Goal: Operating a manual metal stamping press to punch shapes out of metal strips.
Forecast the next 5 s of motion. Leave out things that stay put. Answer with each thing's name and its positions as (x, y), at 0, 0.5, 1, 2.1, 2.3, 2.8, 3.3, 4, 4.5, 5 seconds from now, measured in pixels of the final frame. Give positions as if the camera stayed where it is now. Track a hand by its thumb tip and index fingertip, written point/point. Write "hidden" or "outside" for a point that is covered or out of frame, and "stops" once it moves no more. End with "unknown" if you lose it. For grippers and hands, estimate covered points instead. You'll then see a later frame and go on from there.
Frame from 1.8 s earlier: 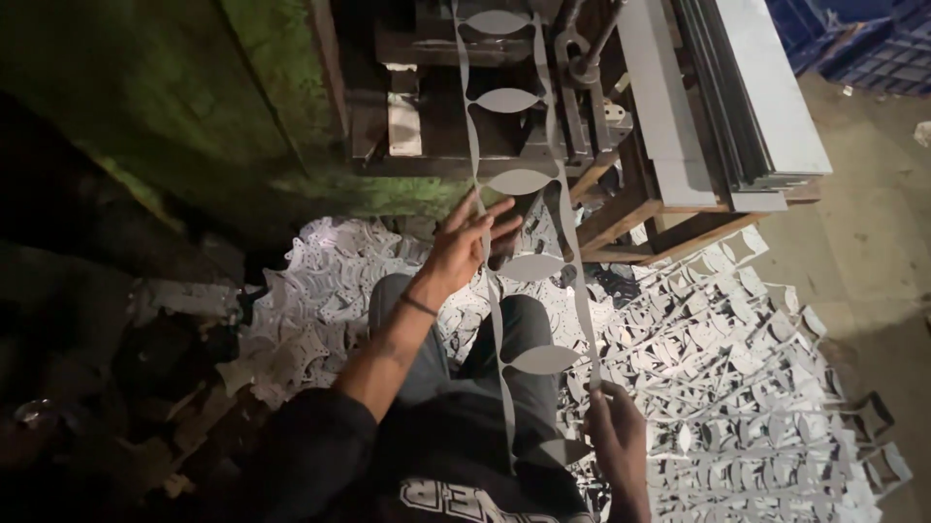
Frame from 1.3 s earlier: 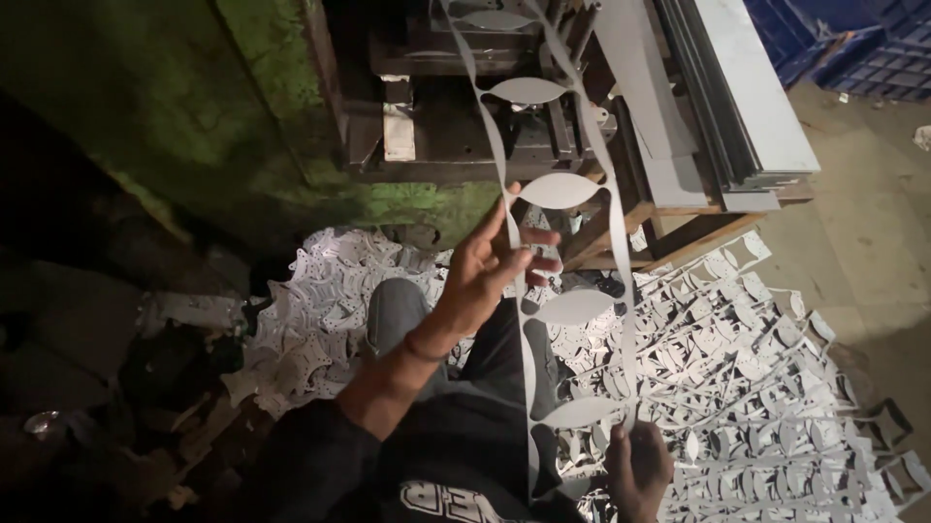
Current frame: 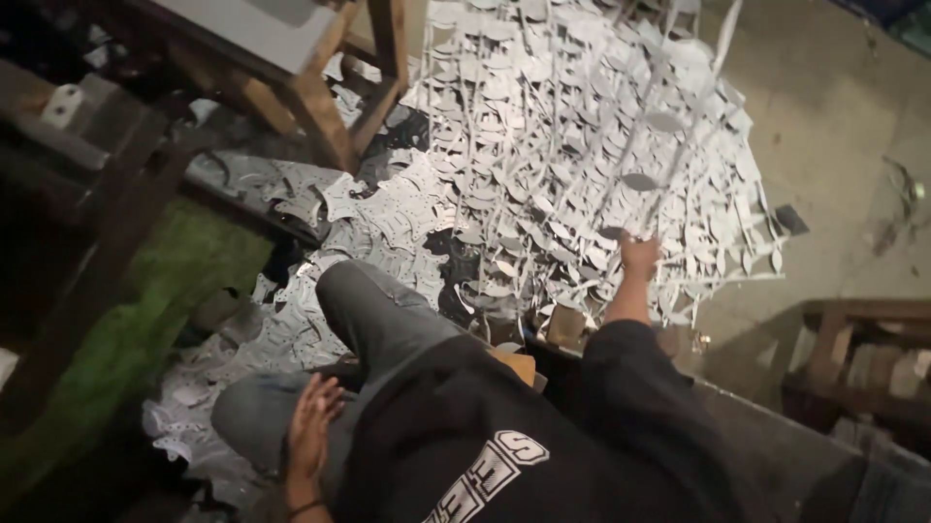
punched metal skeleton strip: (663, 122) (662, 152) hidden hidden hidden hidden hidden hidden hidden hidden
left hand: (320, 397)/(323, 375) (321, 380)/(319, 362) (331, 382)/(333, 364) (322, 388)/(327, 368) (321, 391)/(326, 371) (323, 380)/(327, 356) (367, 388)/(363, 361) (318, 320)/(310, 310) (287, 330)/(272, 322) (291, 300)/(298, 288)
right hand: (623, 232)/(645, 242) (467, 270)/(471, 271) (381, 312)/(388, 275) (383, 322)/(376, 277) (382, 320)/(375, 279) (382, 299)/(381, 261) (374, 316)/(376, 276) (303, 305)/(303, 299) (220, 336)/(223, 327) outside

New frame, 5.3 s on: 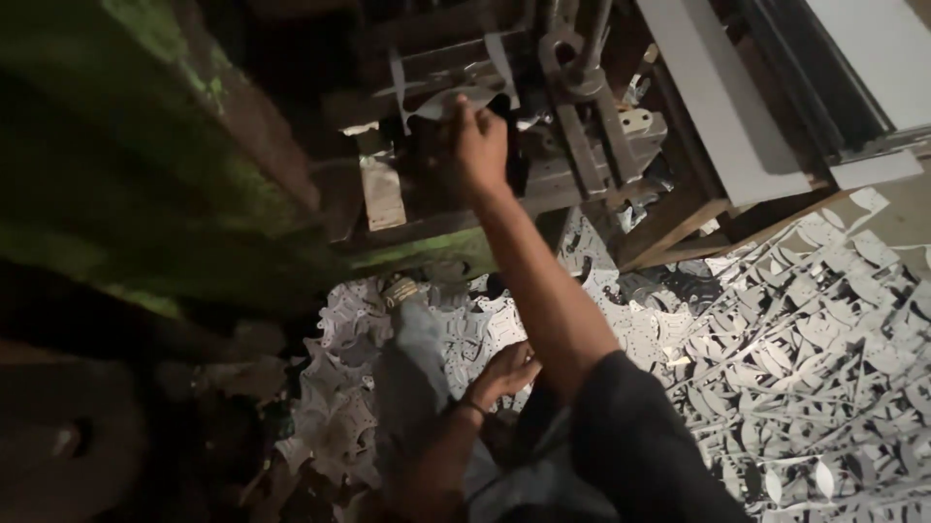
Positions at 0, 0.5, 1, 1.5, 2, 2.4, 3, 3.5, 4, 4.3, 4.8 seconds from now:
punched metal skeleton strip: (454, 90) (446, 61) (447, 71) (436, 98) (442, 92) (450, 115) (465, 178) (457, 147) (476, 226) (464, 233) (470, 224)
left hand: (548, 352)/(543, 354) (546, 331)/(541, 325) (551, 333)/(541, 325) (551, 334)/(549, 322) (561, 346)/(560, 334) (562, 328)/(554, 321) (554, 326)/(549, 317) (545, 314)/(540, 304) (391, 207)/(491, 185) (410, 221)/(480, 176) (381, 244)/(481, 202)
right hand: (462, 95)/(452, 122) (459, 80)/(454, 111) (483, 115)/(479, 137) (477, 178)/(466, 199) (480, 168)/(469, 185) (506, 195)/(499, 219) (513, 276)/(499, 307) (522, 244)/(519, 248) (525, 374)/(509, 409) (535, 374)/(524, 410) (544, 383)/(528, 416)

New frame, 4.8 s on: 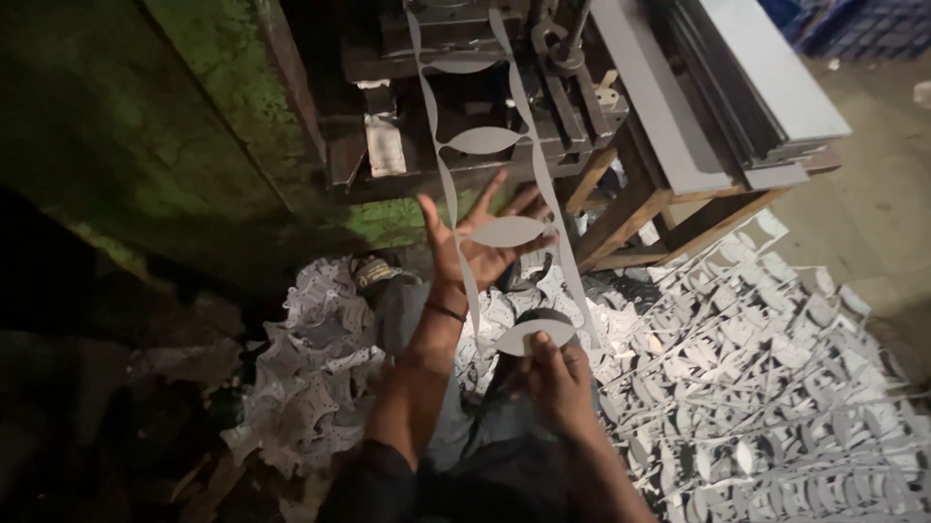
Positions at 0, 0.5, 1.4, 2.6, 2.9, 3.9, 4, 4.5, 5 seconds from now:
punched metal skeleton strip: (498, 182) (497, 187) (492, 175) (499, 233) (500, 231) (505, 235) (508, 234) (519, 227) (564, 212)
left hand: (414, 194)/(506, 166) (446, 206)/(529, 177) (455, 176)/(440, 139) (471, 309)/(463, 268) (474, 304)/(465, 262) (453, 302)/(481, 297) (448, 300)/(482, 295) (462, 223)/(458, 179) (556, 286)/(531, 235)
right hand: (543, 335)/(527, 366) (577, 365)/(567, 377) (563, 238)/(568, 193) (577, 363)/(584, 316) (579, 360)/(584, 311) (587, 359)/(592, 313) (587, 357)/(593, 314) (598, 356)/(608, 322) (677, 417)/(668, 402)

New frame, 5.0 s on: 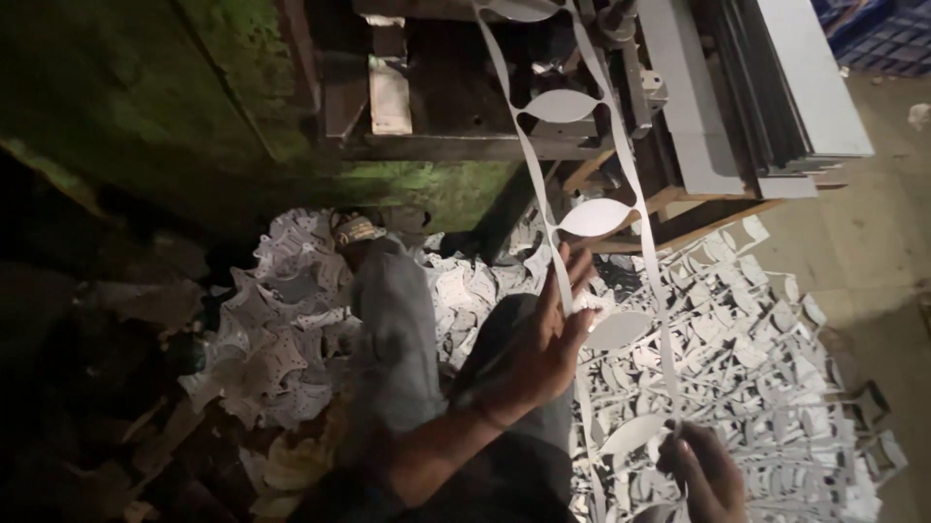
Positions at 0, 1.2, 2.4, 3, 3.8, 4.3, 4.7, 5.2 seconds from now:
punched metal skeleton strip: (596, 221) outside hidden hidden hidden hidden hidden hidden
left hand: (587, 311)/(563, 249) (553, 420)/(564, 370) (483, 315)/(490, 301) (488, 321)/(496, 316) (516, 363)/(515, 343) (508, 338)/(503, 317) (512, 378)/(511, 349) (510, 376)/(509, 345)
right hand: (683, 446)/(674, 428) outside (443, 351)/(446, 345) (442, 363)/(443, 364) (436, 388)/(430, 375) (448, 397)/(452, 387) (459, 379)/(446, 366) (447, 392)/(438, 377)

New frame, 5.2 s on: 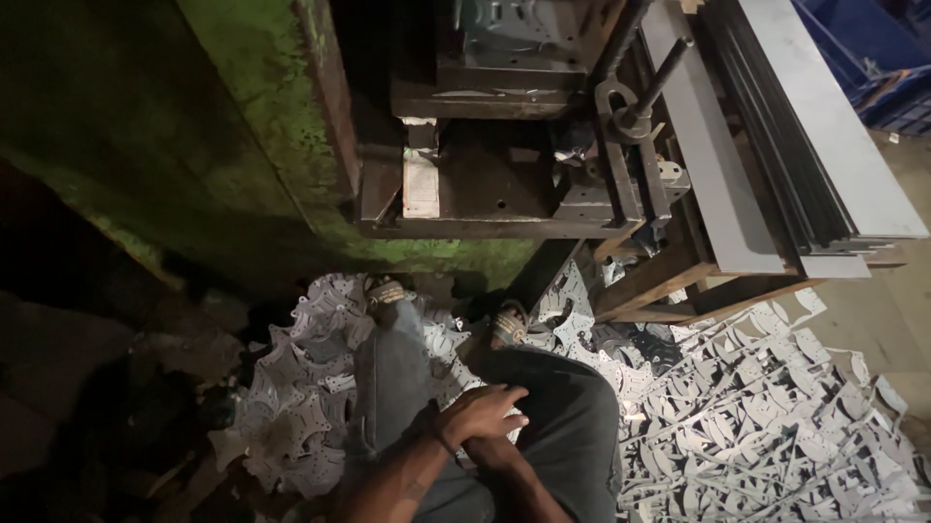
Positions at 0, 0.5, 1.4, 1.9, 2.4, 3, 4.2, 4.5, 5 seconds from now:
punched metal skeleton strip: hidden hidden (517, 100) (517, 100) (490, 100) (505, 96) (503, 101) (511, 95) (520, 179)
left hand: (525, 422)/(524, 390) (523, 418)/(522, 388) (525, 416)/(524, 386) (528, 389)/(531, 370) (492, 109)/(513, 149) (515, 114)/(534, 142) (471, 125)/(486, 132) (477, 116)/(485, 123) (489, 240)/(502, 238)
right hand: (463, 439)/(455, 423) (476, 478)/(468, 458) (471, 441)/(460, 425) (462, 433)/(453, 420) (448, 424)/(443, 428) (447, 418)/(443, 421) (550, 140)/(558, 125) (563, 133)/(556, 129) (581, 244)/(586, 206)

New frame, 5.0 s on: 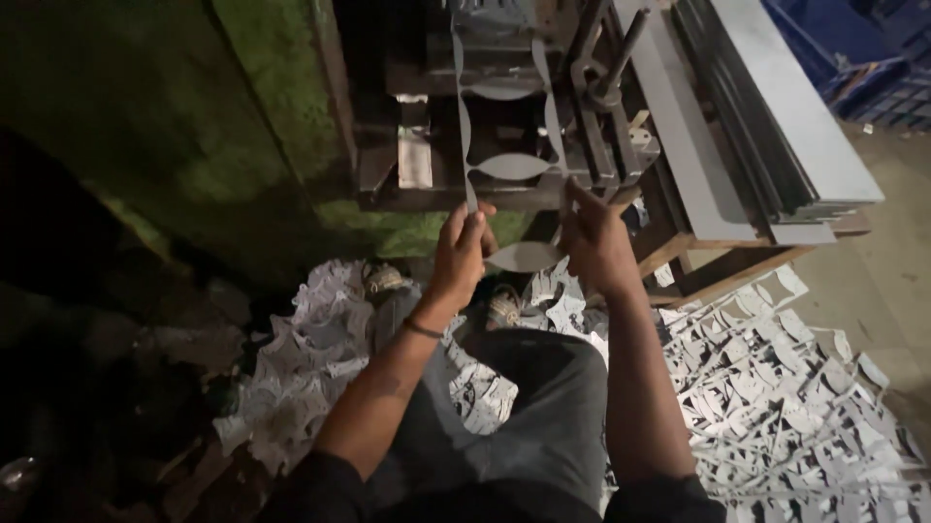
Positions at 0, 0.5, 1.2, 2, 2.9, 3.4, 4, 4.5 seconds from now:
punched metal skeleton strip: (509, 157) (513, 159) (511, 174) (519, 172) (515, 199) stops
left hand: (480, 210)/(492, 209) (481, 213)/(492, 210) (484, 305)/(497, 278) (495, 281)/(504, 255) (494, 317)/(508, 300) stops
right hand: (568, 211)/(572, 175) (566, 213)/(574, 179) (583, 309)/(583, 263) (591, 282)/(598, 240) (588, 319)/(593, 271) stops

